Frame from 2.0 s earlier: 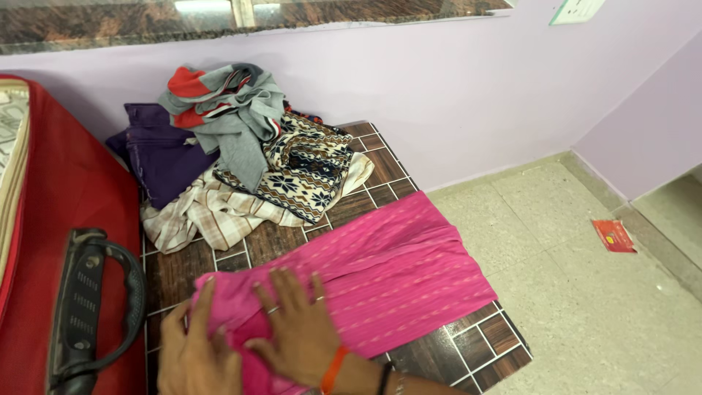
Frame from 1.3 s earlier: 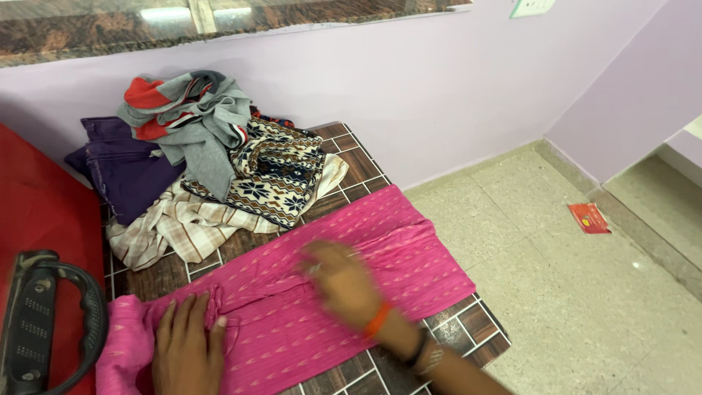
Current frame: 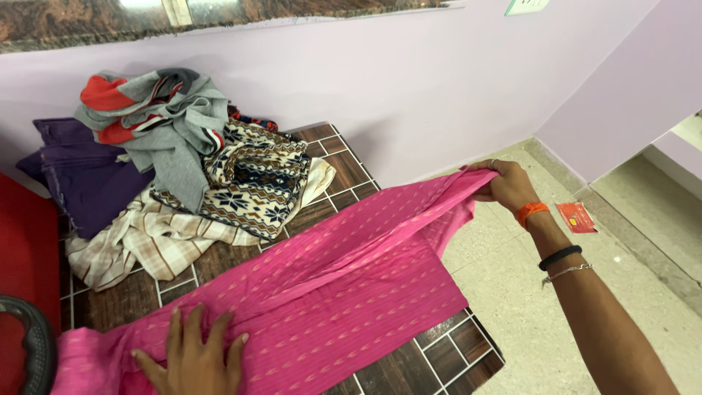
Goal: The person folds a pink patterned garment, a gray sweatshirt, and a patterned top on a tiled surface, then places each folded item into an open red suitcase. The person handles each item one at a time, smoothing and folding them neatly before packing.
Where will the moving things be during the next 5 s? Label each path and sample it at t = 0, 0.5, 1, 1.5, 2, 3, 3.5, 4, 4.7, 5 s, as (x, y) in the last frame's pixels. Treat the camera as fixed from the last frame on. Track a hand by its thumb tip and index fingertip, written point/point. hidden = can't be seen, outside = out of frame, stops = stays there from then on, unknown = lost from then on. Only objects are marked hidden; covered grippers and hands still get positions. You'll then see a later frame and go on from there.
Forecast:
pink patterned garment: (296, 296) (293, 301) (290, 306) (285, 311) (276, 311) (329, 289) (336, 288) (318, 300) (310, 311) (290, 315)
left hand: (238, 341)/(222, 320) (226, 337)/(220, 322) (232, 332)/(226, 318) (255, 322)/(249, 305) (248, 322)/(238, 296) (243, 316)/(238, 312) (232, 323)/(237, 310) (241, 329)/(243, 325) (229, 342)/(221, 326) (282, 344)/(251, 304)
right hand: (488, 182)/(469, 169) (497, 240)/(478, 217) (470, 251)/(458, 235) (387, 289)/(383, 275) (387, 249)/(365, 216) (439, 148)/(437, 147) (443, 162)/(438, 155) (468, 216)/(467, 205) (442, 240)/(439, 222) (393, 272)/(388, 231)

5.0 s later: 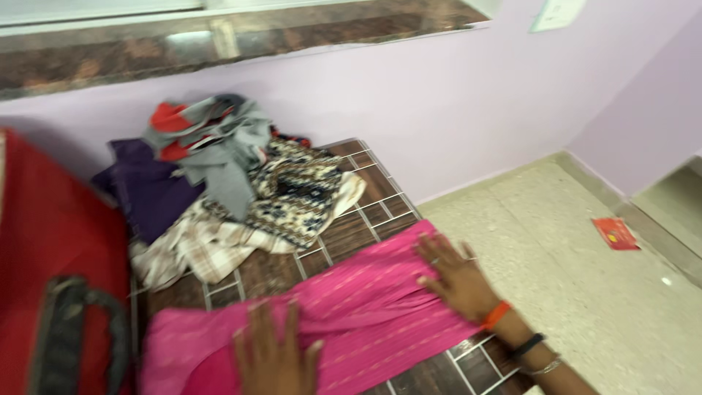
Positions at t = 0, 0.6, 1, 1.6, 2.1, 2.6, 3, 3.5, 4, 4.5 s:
pink patterned garment: (324, 318) (341, 328) (338, 322) (351, 328) (345, 330) (348, 328) (338, 321) (310, 324) (313, 303) (307, 303)
left hand: (317, 346)/(289, 308) (225, 375)/(194, 344) (200, 366)/(168, 311) (292, 324)/(267, 275) (248, 330)/(226, 298) (305, 359)/(274, 308) (232, 366)/(203, 336) (287, 334)/(262, 300) (330, 312)/(317, 278) (331, 329)/(315, 285)
right hand: (419, 280)/(414, 241) (294, 372)/(291, 312) (254, 385)/(263, 321) (293, 341)/(276, 306) (330, 341)/(339, 278) (308, 360)/(305, 306) (249, 381)/(259, 322) (311, 316)/(311, 284) (270, 342)/(270, 307) (380, 270)/(413, 228)

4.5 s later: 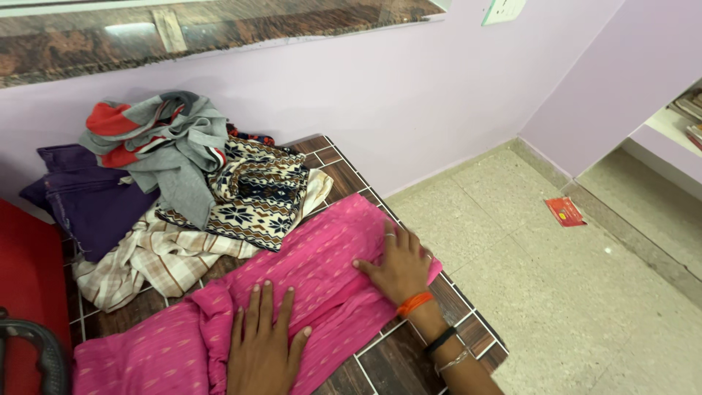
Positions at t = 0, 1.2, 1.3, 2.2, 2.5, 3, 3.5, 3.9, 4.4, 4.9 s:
pink patterned garment: (280, 305) (244, 339) (240, 342) (250, 343) (317, 309) (332, 294) (332, 294) (312, 315) (289, 336) (282, 331)
left hand: (306, 330)/(288, 286) (266, 283)/(274, 266) (286, 290)/(271, 272) (323, 328)/(301, 291) (308, 334)/(323, 291) (283, 304)/(301, 283) (166, 377)/(167, 368) outside/(178, 384) (326, 281)/(293, 263) (321, 290)/(273, 266)
right hand: (354, 265)/(385, 220) (322, 280)/(309, 245) (333, 266)/(323, 241) (357, 276)/(365, 246) (411, 244)/(414, 222) (419, 229)/(411, 214) (460, 184)/(445, 170) (403, 187)/(393, 185) (363, 256)/(348, 240) (380, 267)/(382, 251)

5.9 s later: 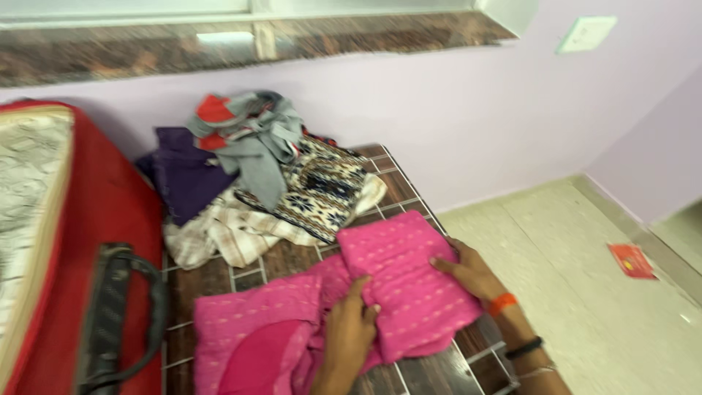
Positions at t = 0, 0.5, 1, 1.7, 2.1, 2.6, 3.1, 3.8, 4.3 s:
pink patterned garment: (335, 307) (387, 277) (365, 288) (283, 322) (289, 318) (292, 318) (339, 310) (344, 308) (343, 299)
left hand: (377, 304)/(367, 273) (326, 278)/(335, 239) (337, 294)/(336, 262) (175, 279)/(194, 256) (177, 277)/(194, 257) (174, 274)/(191, 251) (352, 242)/(326, 205) (354, 297)/(342, 258) (352, 300)/(337, 263)
right hand: (431, 256)/(442, 231) (463, 217)/(471, 175) (430, 230)/(424, 185) (330, 287)/(304, 250) (301, 334)/(282, 292) (281, 337)/(281, 306) (370, 277)/(359, 274) (349, 274)/(349, 241) (342, 275)/(345, 250)

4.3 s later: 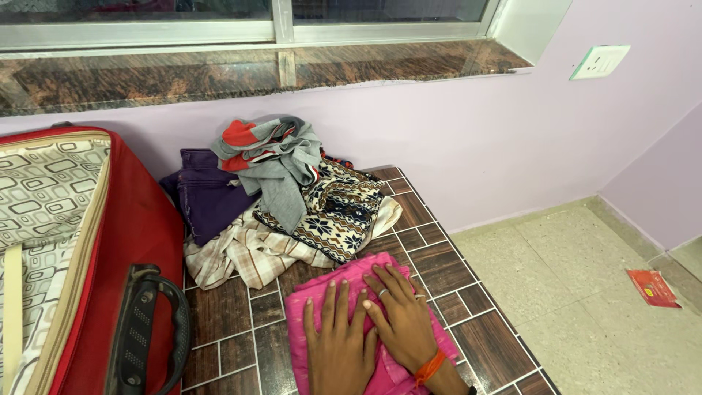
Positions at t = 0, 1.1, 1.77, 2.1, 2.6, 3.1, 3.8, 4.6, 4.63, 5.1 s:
pink patterned garment: (367, 329) (334, 346) (313, 318) (302, 322) (309, 274) (174, 233) outside outside outside outside
left hand: (376, 330)/(360, 292) (277, 301)/(282, 298) (272, 308)/(266, 286) (262, 313)/(242, 299) (301, 231)/(289, 213) (121, 168)/(111, 142) outside outside outside outside
right hand: (365, 304)/(368, 278) (355, 338)/(350, 292) (377, 276)/(372, 251) (323, 328)/(337, 264) (331, 280)/(330, 230) (209, 243)/(204, 167) outside outside outside outside

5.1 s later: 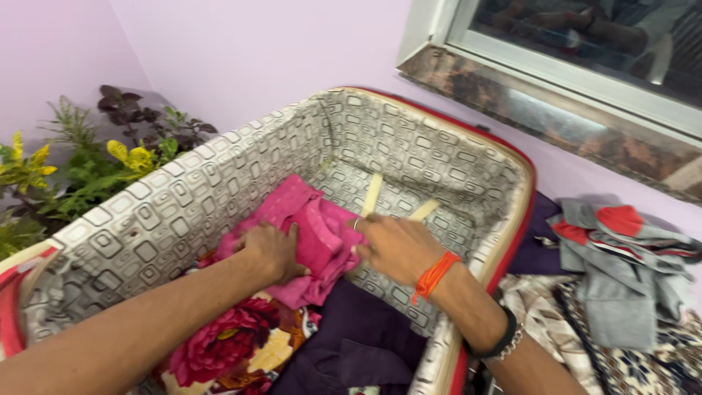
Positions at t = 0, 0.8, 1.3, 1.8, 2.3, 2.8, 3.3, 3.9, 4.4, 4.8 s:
pink patterned garment: (296, 241) (373, 269) stops
gray sweatshirt with red panels: (620, 263) (637, 256) (598, 259) outside (534, 385) outside outside outside outside outside
left hand: (311, 275)/(297, 221) (665, 305)/(671, 293) (591, 332)/(620, 310) outside outside (565, 385)/(563, 356) (574, 384)/(554, 338) outside/(556, 386) (654, 374)/(664, 364) outside
right hand: (359, 250)/(359, 233) outside/(689, 376) outside/(671, 378) outside/(681, 383) outside outside outside outside outside outside

